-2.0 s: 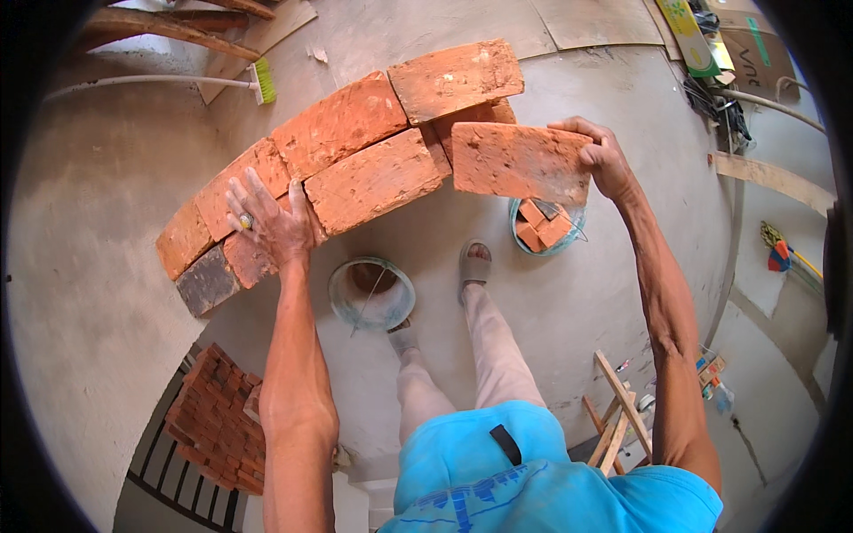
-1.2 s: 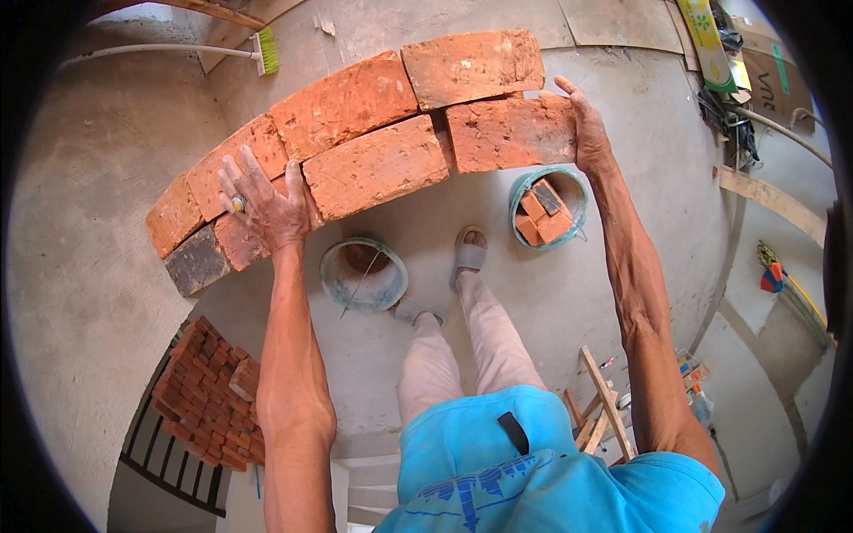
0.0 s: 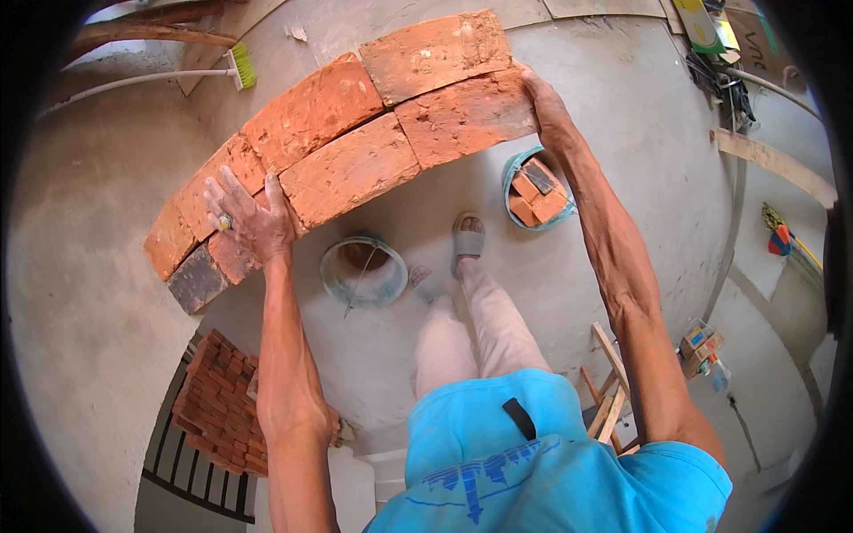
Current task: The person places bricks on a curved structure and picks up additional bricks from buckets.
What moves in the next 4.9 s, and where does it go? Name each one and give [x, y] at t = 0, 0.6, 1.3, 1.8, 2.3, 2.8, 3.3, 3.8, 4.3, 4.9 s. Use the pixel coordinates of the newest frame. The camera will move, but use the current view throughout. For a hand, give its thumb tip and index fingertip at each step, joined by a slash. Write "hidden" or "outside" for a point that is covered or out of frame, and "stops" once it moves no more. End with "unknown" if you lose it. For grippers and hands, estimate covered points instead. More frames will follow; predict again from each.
left hand: [272, 175]/[223, 166] [274, 177]/[223, 167] [367, 95]/[305, 74] [397, 86]/[327, 59] [393, 87]/[325, 59] [386, 87]/[316, 60] [390, 83]/[318, 57] unknown
right hand: [522, 68]/[503, 59] [543, 97]/[518, 90] [584, 140]/[563, 131] [502, 75]/[504, 61] [499, 73]/[499, 58] [498, 114]/[473, 119] [553, 181]/[556, 180] [550, 214]/[554, 217] [571, 170]/[577, 168] [538, 200]/[551, 211]

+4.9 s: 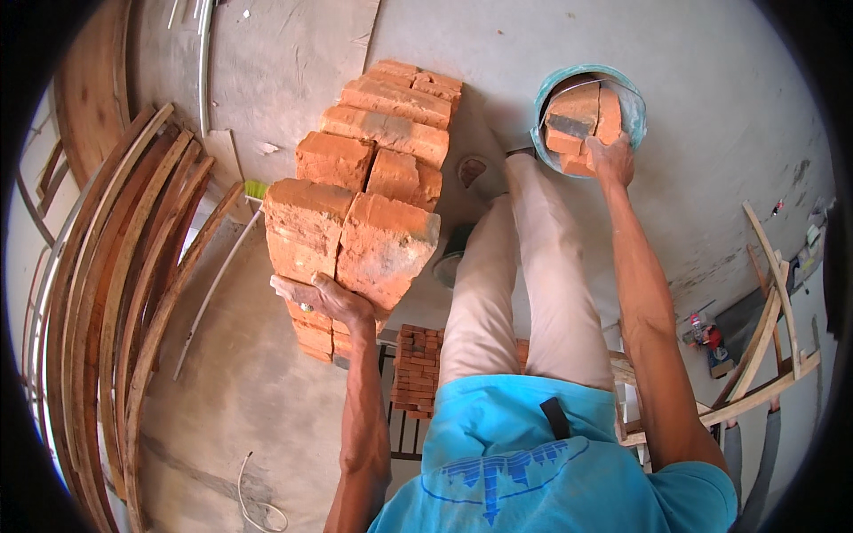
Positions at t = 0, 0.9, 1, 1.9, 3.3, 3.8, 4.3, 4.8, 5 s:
pitted orange-red brick: [609, 123] [623, 152] [628, 163] [390, 145] [375, 154] [369, 155] [374, 155] [367, 160] [364, 160]
left hand: [315, 275]/[275, 279] [318, 274]/[276, 278] [319, 272]/[277, 278] [324, 264]/[281, 271] [329, 259]/[281, 268] unknown
right hand: [591, 139]/[618, 135] [632, 174]/[647, 151] [643, 195]/[654, 167] [465, 157]/[434, 104] [442, 183]/[423, 111] [431, 189]/[418, 123] [377, 100]/[375, 65] [339, 111]/[340, 76] [357, 106]/[359, 66]

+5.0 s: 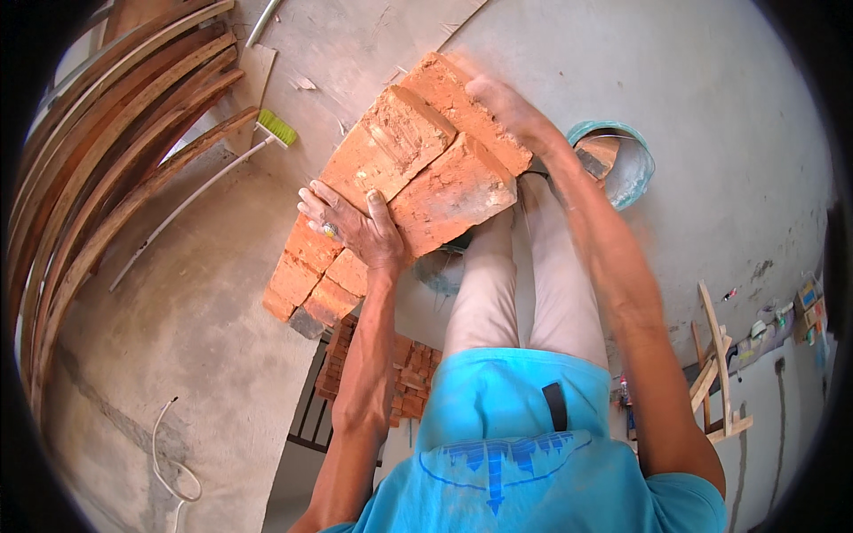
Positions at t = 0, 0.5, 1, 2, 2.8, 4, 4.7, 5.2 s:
pitted orange-red brick: [467, 113] [489, 113] stops
tan-orange brick with dark edge: [597, 156] [597, 156] [597, 156] [597, 156] [600, 154] [534, 73] [489, 77] [512, 65]
left hand: [378, 191]/[314, 186] [372, 195]/[312, 188] [371, 196]/[311, 188] [362, 203]/[297, 193] [358, 204]/[297, 195] [357, 205]/[300, 200] [363, 206]/[299, 201] [366, 205]/[300, 200]
right hand: [489, 70]/[480, 44] [488, 107]/[495, 59] [418, 162]/[435, 84] [603, 163]/[599, 172] [606, 143]/[603, 152] [554, 113]/[540, 74] [502, 94]/[498, 73] [515, 69]/[513, 58]

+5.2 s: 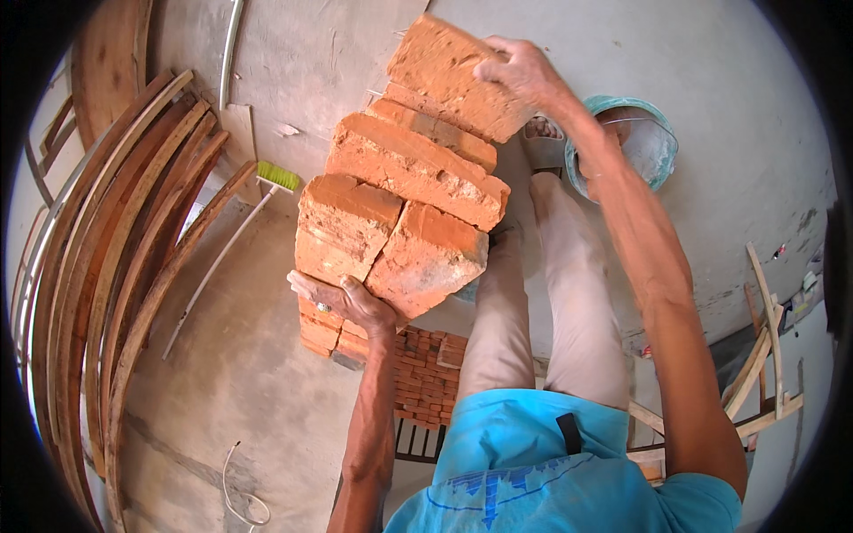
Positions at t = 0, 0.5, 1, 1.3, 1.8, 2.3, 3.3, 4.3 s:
tan-orange brick with dark edge: [461, 77] [421, 97] [482, 59] [436, 120] [571, 149] [591, 167] [528, 129] [582, 260]
left hand: [348, 278]/[293, 277] [351, 277]/[296, 274] [352, 271]/[297, 273] [355, 266]/[300, 267] [367, 250]/[303, 256] [388, 263]/[308, 260] [443, 295]/[344, 274] [456, 271]/[364, 237]
right hand: [475, 72]/[474, 54] [428, 89]/[433, 63] [510, 58]/[499, 25] [465, 119]/[462, 70] [600, 150]/[585, 119] [618, 169]/[608, 139] [535, 141]/[563, 92] [609, 278]/[614, 236]

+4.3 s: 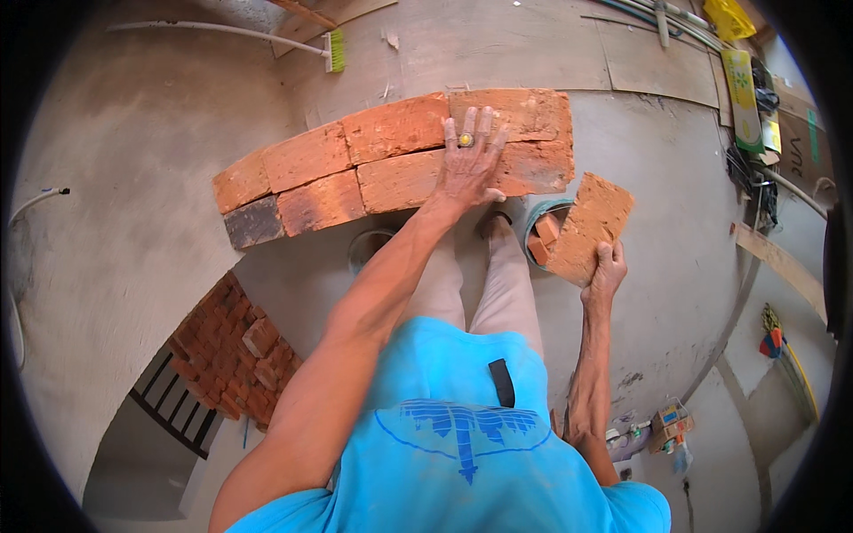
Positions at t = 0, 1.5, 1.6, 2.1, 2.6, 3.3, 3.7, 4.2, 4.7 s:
tan-orange brick with dark edge: [589, 229] [547, 128] [549, 134] [546, 140] [554, 143] [557, 143] [544, 139] [556, 143] [556, 143]
left hand: [500, 199]/[506, 129] [499, 171]/[491, 124] [503, 150]/[486, 109] [523, 77]/[505, 84] [515, 76]/[501, 93] [523, 77]/[515, 88] [510, 73]/[505, 77] [520, 75]/[514, 78] [516, 78]/[507, 86]
right hand: [601, 241]/[603, 230] [527, 177]/[577, 139] [524, 188]/[572, 151] [540, 209]/[565, 190] [528, 200]/[558, 190] [556, 227]/[560, 217] [533, 232]/[553, 228] [526, 225]/[544, 227] [542, 241]/[555, 235]

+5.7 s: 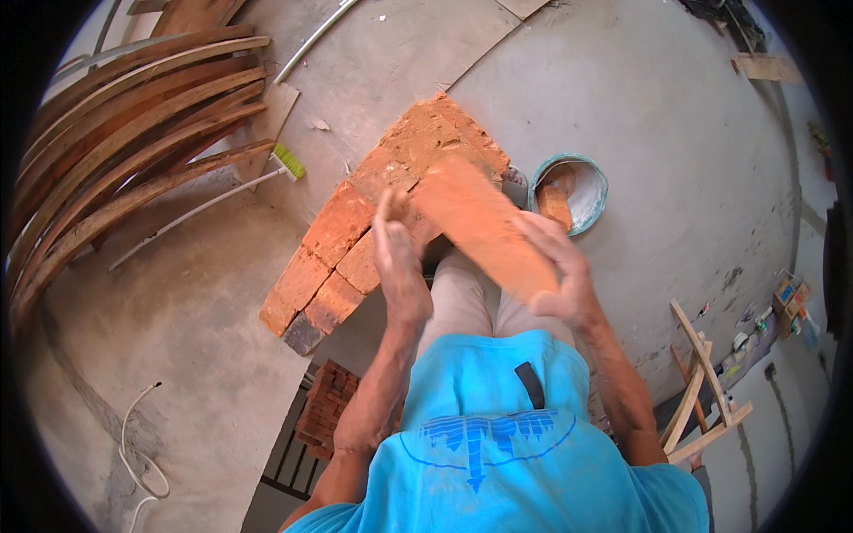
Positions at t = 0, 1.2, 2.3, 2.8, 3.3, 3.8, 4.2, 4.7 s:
tan-orange brick with dark edge: [435, 143] [436, 162] [439, 163] [434, 166] [436, 163] [436, 163] [443, 152] [412, 183]
smooth red-orange brick: [485, 229] [398, 198] [396, 199] [394, 201] [403, 193] [409, 186] stops
left hand: [397, 214]/[394, 192] [390, 197]/[379, 189] [396, 214]/[362, 198] [397, 221]/[369, 204] [422, 242]/[424, 238] [428, 230]/[418, 231] [409, 207]/[395, 207] [397, 202]/[395, 204]
right hand: [526, 308]/[521, 224] [490, 202]/[500, 152] [483, 146]/[470, 124] [475, 152]/[463, 128] [523, 202]/[521, 175] [511, 200]/[507, 170] [466, 139]/[464, 118] [413, 147]/[384, 122]

